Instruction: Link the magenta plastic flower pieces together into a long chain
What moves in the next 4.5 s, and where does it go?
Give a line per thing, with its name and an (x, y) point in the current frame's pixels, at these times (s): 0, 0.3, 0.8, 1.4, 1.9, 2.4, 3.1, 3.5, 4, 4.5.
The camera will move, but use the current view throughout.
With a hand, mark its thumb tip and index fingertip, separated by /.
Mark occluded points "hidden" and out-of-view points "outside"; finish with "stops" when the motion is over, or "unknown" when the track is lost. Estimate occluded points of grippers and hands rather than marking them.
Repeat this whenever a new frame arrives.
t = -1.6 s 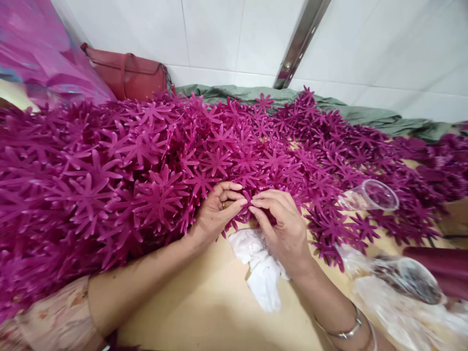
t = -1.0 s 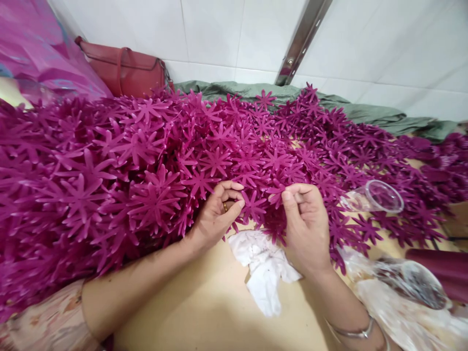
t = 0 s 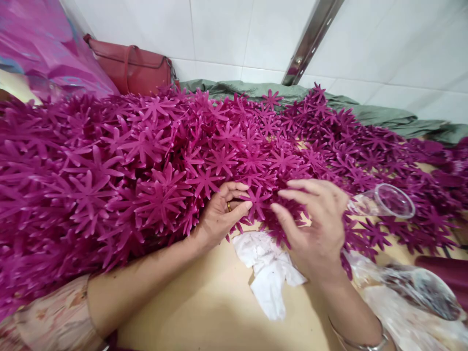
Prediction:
magenta plastic flower piece: (257, 200) (258, 202) (257, 203) (257, 204) (251, 207) (256, 206) (259, 210) (257, 204) stops
magenta plastic flower piece: hidden hidden hidden hidden (289, 191) (286, 198) (276, 209) (272, 209) (312, 199) hidden
left hand: (253, 206)/(245, 191) (258, 207)/(246, 190) (260, 210)/(249, 194) (261, 210)/(247, 195) (247, 198)/(249, 201) (252, 208)/(253, 204) (262, 215)/(259, 212) (256, 207)/(254, 207) stops
right hand: (273, 203)/(279, 190) (262, 209)/(261, 211) (263, 209)/(259, 208) (265, 209)/(259, 211) (304, 187)/(291, 191) (285, 194)/(286, 196) (266, 206)/(274, 218) (260, 210)/(272, 217) (320, 186)/(313, 201) (261, 212)/(269, 204)

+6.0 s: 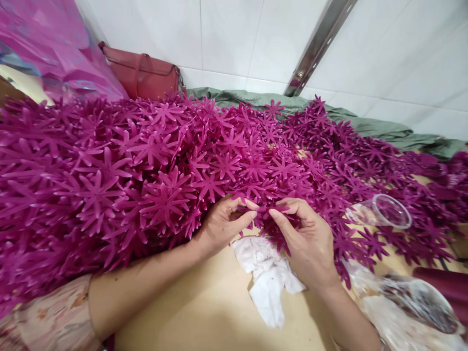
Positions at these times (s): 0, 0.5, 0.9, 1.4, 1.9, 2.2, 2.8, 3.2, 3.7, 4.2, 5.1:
magenta plastic flower piece: (261, 212) (262, 214) (264, 218) (263, 219) (264, 222) (259, 208) (262, 208) (262, 208) (264, 212) (263, 215) (261, 216)
left hand: (261, 215)/(257, 211) (261, 219)/(261, 209) (262, 218)/(262, 218) (264, 226)/(265, 221) (256, 219)/(256, 222) (250, 211)/(256, 205) (258, 216)/(250, 200) (259, 215)/(251, 206) (263, 219)/(255, 209) (263, 216)/(259, 211) (260, 213)/(254, 215)
right hand: (273, 211)/(276, 214) (264, 217)/(279, 235) (268, 211)/(289, 236) (263, 214)/(282, 238) (273, 213)/(290, 238) (321, 198)/(334, 188) (268, 215)/(270, 204) (265, 214)/(267, 208) (271, 214)/(267, 214) (270, 215)/(265, 223) (264, 220)/(264, 221)

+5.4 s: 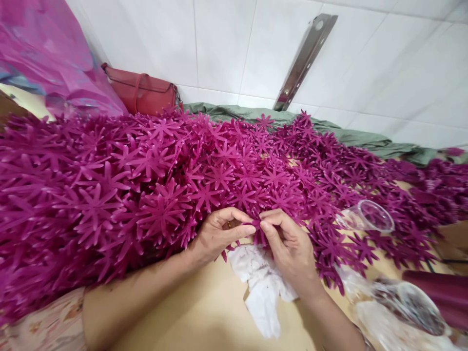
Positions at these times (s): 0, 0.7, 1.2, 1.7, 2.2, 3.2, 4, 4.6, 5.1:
magenta plastic flower piece: (256, 226) (245, 212) (255, 218) (255, 221) (255, 231) (247, 214) (254, 216) (254, 218) (255, 222)
magenta plastic flower piece: hidden (282, 207) (275, 214) (274, 221) (264, 232) (287, 209) hidden hidden hidden
left hand: (255, 228)/(248, 227) (243, 206)/(242, 206) (251, 216)/(251, 214) (252, 218)/(255, 214) (256, 223)/(254, 231) (246, 209)/(243, 217) (248, 217)/(250, 216) (250, 220)/(247, 225) (253, 224)/(252, 221)
right hand: (264, 223)/(261, 229) (313, 198)/(284, 197) (273, 213)/(275, 217) (271, 215)/(277, 227) (256, 228)/(259, 240) (290, 206)/(293, 202) (260, 223)/(258, 214) (256, 224)/(258, 219) (256, 222)/(265, 235)

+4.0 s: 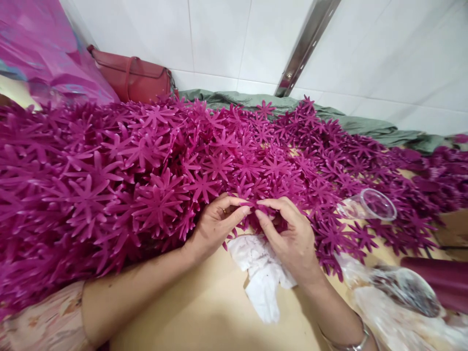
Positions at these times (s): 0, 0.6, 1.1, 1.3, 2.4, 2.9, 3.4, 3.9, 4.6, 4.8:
left hand: (248, 208)/(250, 207) (250, 211)/(247, 215) (253, 214)/(252, 211) (251, 213)/(253, 208) (245, 207)/(253, 193) (253, 216)/(257, 205) (250, 213)/(252, 212) (250, 213)/(250, 214) (247, 204)/(248, 207) (249, 205)/(250, 210)
right hand: (261, 213)/(258, 205) (256, 215)/(258, 210) (256, 212)/(266, 226) (256, 212)/(270, 226) (299, 198)/(301, 189) (268, 208)/(264, 205) (260, 213)/(259, 213) (256, 213)/(260, 215) (272, 217)/(254, 211) (264, 215)/(261, 206)

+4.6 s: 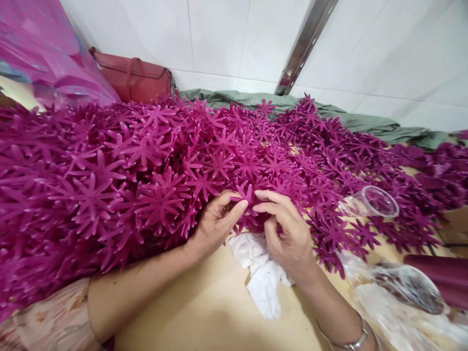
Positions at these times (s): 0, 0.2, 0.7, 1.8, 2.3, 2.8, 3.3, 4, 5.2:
magenta plastic flower piece: (248, 199) (250, 198) (253, 205) (252, 213) (251, 212) (252, 203) (254, 206) (255, 205) (248, 202)
left hand: (247, 201)/(248, 205) (249, 203)/(250, 208) (251, 209)/(250, 211) (249, 213)/(250, 219) (246, 209)/(246, 214) (244, 205)/(244, 209) (246, 207)/(246, 211) (250, 206)/(251, 200) (239, 204)/(246, 190)
right hand: (272, 214)/(254, 208) (264, 212)/(261, 203) (261, 209)/(260, 203) (256, 215)/(253, 211) (270, 203)/(274, 206) (274, 199)/(278, 185) (276, 201)/(273, 193) (260, 208)/(268, 216) (302, 202)/(306, 189)

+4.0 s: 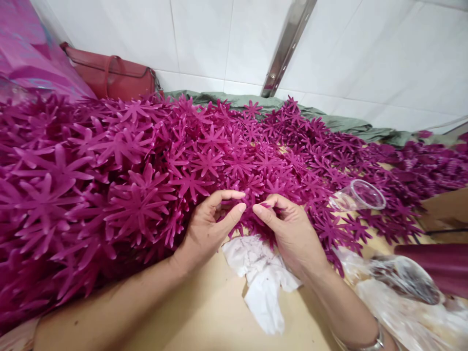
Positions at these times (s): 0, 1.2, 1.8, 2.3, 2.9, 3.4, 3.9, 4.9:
left hand: (243, 206)/(244, 199) (231, 204)/(238, 187) (239, 207)/(245, 195) (241, 207)/(245, 208) (242, 209)/(248, 209) (241, 211)/(248, 210) (240, 210)/(245, 211) (234, 210)/(237, 214)
right hand: (253, 207)/(262, 215) (297, 197)/(301, 183) (256, 204)/(259, 205) (250, 208)/(253, 212) (252, 211)/(251, 209) (250, 212)/(250, 212) (249, 213)/(247, 215) (258, 204)/(260, 207)

